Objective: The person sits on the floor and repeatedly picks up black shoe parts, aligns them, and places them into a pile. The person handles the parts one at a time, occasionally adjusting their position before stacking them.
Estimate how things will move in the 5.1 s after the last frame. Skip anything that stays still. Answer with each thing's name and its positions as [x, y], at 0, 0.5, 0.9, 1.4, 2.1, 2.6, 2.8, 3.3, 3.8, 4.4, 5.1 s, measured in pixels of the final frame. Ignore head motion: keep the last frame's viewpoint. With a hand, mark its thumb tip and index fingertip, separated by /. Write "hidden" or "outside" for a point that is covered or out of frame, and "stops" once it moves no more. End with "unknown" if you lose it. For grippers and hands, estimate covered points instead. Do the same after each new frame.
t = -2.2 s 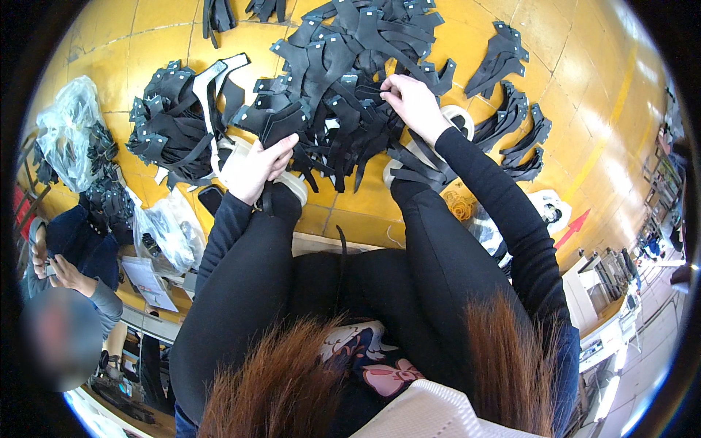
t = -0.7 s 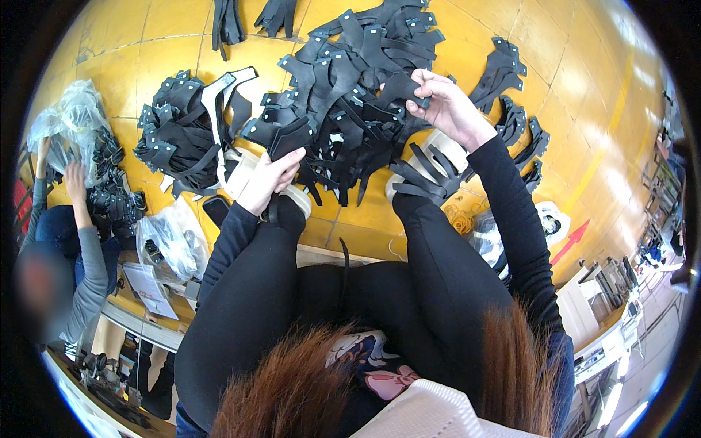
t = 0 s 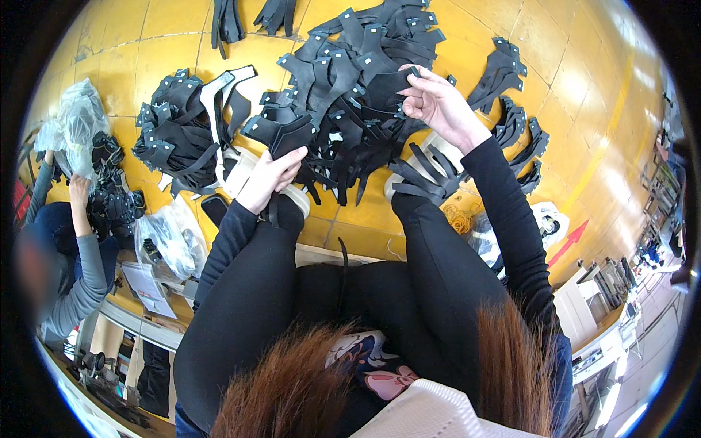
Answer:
stack of black shoe parts: [289, 135] [265, 126] [289, 130] [243, 108] [188, 1] [166, 11] [165, 10] outside [257, 28] [328, 145] [337, 138]
black curved shoe part: [387, 87] [396, 65] [345, 125] [466, 108] [511, 154] [516, 194] [519, 194] [525, 184] stops
left hand: [303, 150]/[296, 162] [286, 140]/[299, 133] [312, 150]/[320, 141] [256, 126]/[271, 117] [194, 7]/[204, 5] [179, 13]/[186, 8] [180, 17]/[189, 10] outside [273, 40]/[259, 59] [330, 161]/[321, 160] [335, 143]/[340, 135]
right hand: [414, 78]/[400, 71] [440, 56]/[420, 50] [358, 122]/[340, 104] [467, 118]/[465, 101] [502, 157]/[507, 141] [507, 193]/[515, 180] [516, 206]/[524, 196] [543, 193]/[550, 186] [488, 97]/[485, 86] [400, 136]/[397, 132] [406, 137]/[405, 135]

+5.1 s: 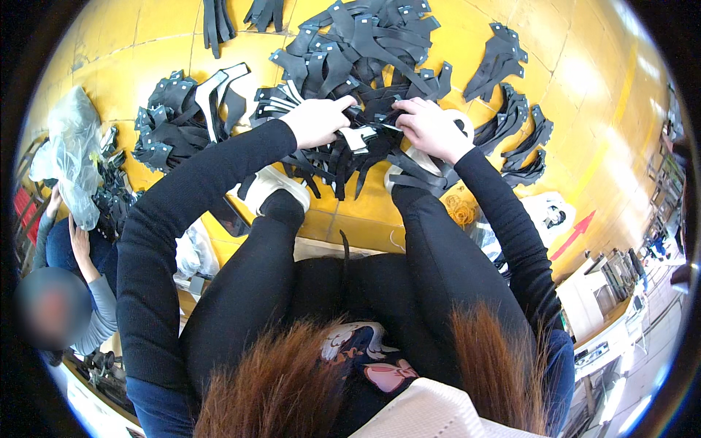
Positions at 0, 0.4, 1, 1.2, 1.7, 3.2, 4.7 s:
stack of black shoe parts: [334, 131] [331, 141] [332, 139] [330, 140] [320, 133] [313, 129] [304, 125]
black curved shoe part: [380, 108] [382, 108] [385, 100] [412, 81] [448, 76] [448, 72] [379, 115]
left hand: [332, 136]/[337, 128] [327, 143]/[330, 139] [319, 143]/[329, 137] [314, 142]/[327, 138] [300, 137]/[314, 134] [295, 131]/[314, 127] [287, 127]/[309, 124]
right hand: [404, 128]/[403, 126] [404, 118]/[400, 98] [400, 111]/[405, 104] [428, 82]/[432, 75] [462, 79]/[463, 72] [462, 78]/[461, 73] [398, 112]/[388, 108]

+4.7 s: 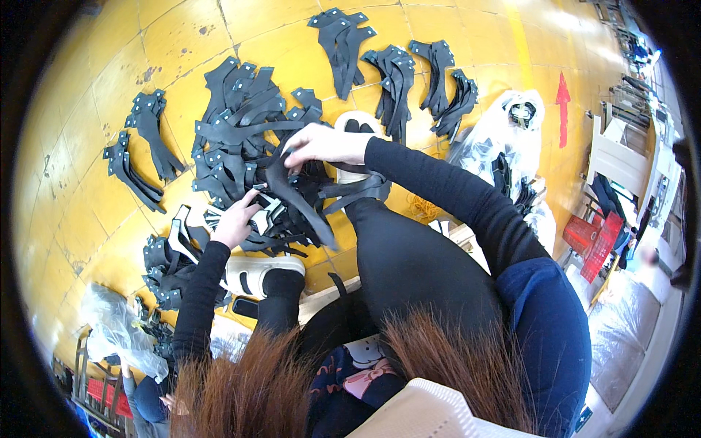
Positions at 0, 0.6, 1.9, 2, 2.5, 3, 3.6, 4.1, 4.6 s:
black curved shoe part: [282, 175] [315, 82] [315, 126] [313, 127] [313, 127] hidden hidden hidden hidden
right hand: [292, 161]/[287, 163] [341, 79]/[339, 83] [341, 122]/[335, 115] [341, 125]/[333, 118] [324, 118]/[311, 105] [319, 132]/[301, 112] [329, 136]/[324, 125] [327, 140]/[322, 130] [309, 139]/[305, 130]

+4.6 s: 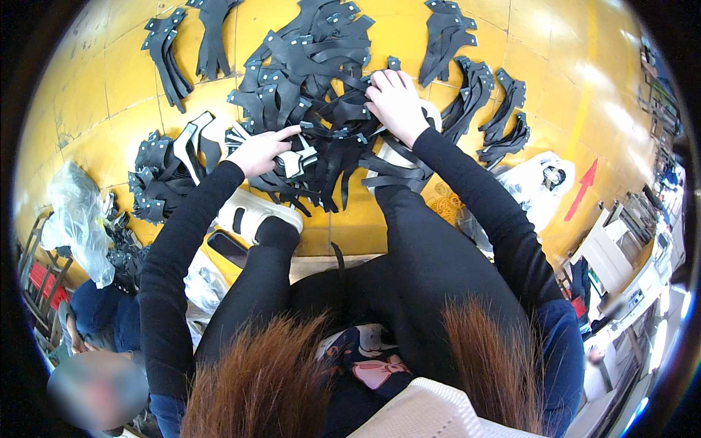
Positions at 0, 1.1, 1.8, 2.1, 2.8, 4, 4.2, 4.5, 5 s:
stack of black shoe parts: [289, 157] [285, 159] [282, 156] [283, 156] [281, 155] [284, 134] [283, 121] [297, 127] [296, 125]
black curved shoe part: [357, 93] [357, 97] [463, 51] [543, 116] [515, 150] [510, 139] stops
black curved shoe part: hidden hidden hidden hidden hidden [326, 61] [358, 78] [385, 92] [385, 85]
left hand: [269, 160]/[283, 152] [266, 161]/[281, 154] [264, 160]/[281, 151] [264, 158]/[280, 152] [263, 159]/[279, 151] [310, 138]/[313, 125] [304, 138]/[312, 129] [310, 148]/[326, 143] [308, 143]/[328, 142]
right hand: [371, 105]/[372, 94] [365, 101]/[367, 95] [482, 63]/[484, 47] [558, 122]/[563, 114] [531, 153]/[532, 146] [377, 52]/[352, 49] [409, 67]/[388, 67] [436, 82]/[416, 86] [434, 79]/[414, 82]

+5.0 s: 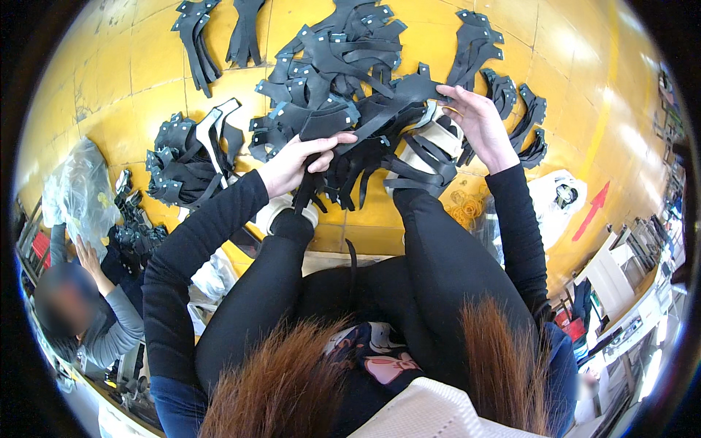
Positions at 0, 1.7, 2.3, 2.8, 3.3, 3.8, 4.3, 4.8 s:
stack of black shoe parts: [324, 120] [326, 156] [328, 154] [331, 157] [330, 157] [330, 156] [330, 154] [318, 132]
left hand: [335, 139]/[353, 140] [332, 174]/[313, 181] [333, 173]/[310, 182] [338, 175]/[311, 182] [335, 177]/[314, 185] [338, 177]/[317, 185] [340, 175]/[319, 181] [335, 153]/[325, 160]

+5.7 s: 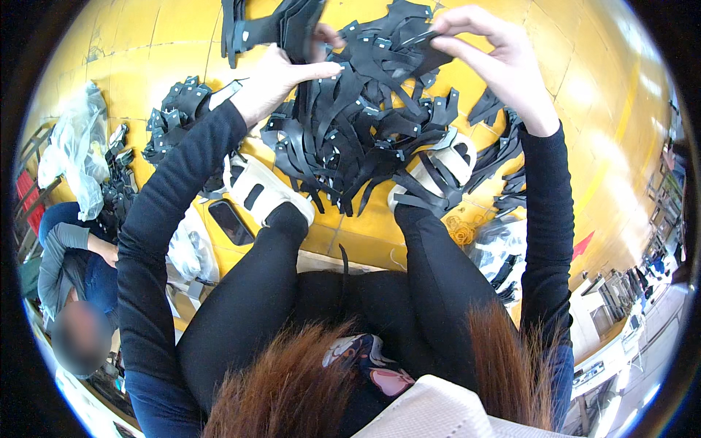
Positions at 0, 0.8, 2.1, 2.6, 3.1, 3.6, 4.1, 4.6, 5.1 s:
stack of black shoe parts: [294, 26] [298, 197] [248, 83] [294, 53] [276, 56] [247, 74] [237, 82] [272, 79] [242, 81]
black curved shoe part: [422, 50] [367, 100] hidden hidden hidden hidden hidden hidden hidden
black curved shoe part: hidden hidden [313, 77] [316, 84] [315, 78] [298, 83] [263, 59] [292, 56] [243, 77]
left hand: [337, 69]/[340, 42] [296, 206]/[299, 195] [270, 89]/[263, 103] [302, 81]/[297, 84] [287, 78]/[292, 72] [269, 62]/[274, 58] [260, 38]/[274, 46] [288, 54]/[287, 48] [261, 66]/[263, 77]
right hand: [437, 39]/[433, 25] [383, 102]/[377, 91] [323, 72]/[325, 65] [333, 77]/[336, 73] [331, 79]/[325, 63] [312, 82]/[310, 73] [283, 35]/[269, 28] [295, 28]/[289, 9] [334, 113]/[334, 103]

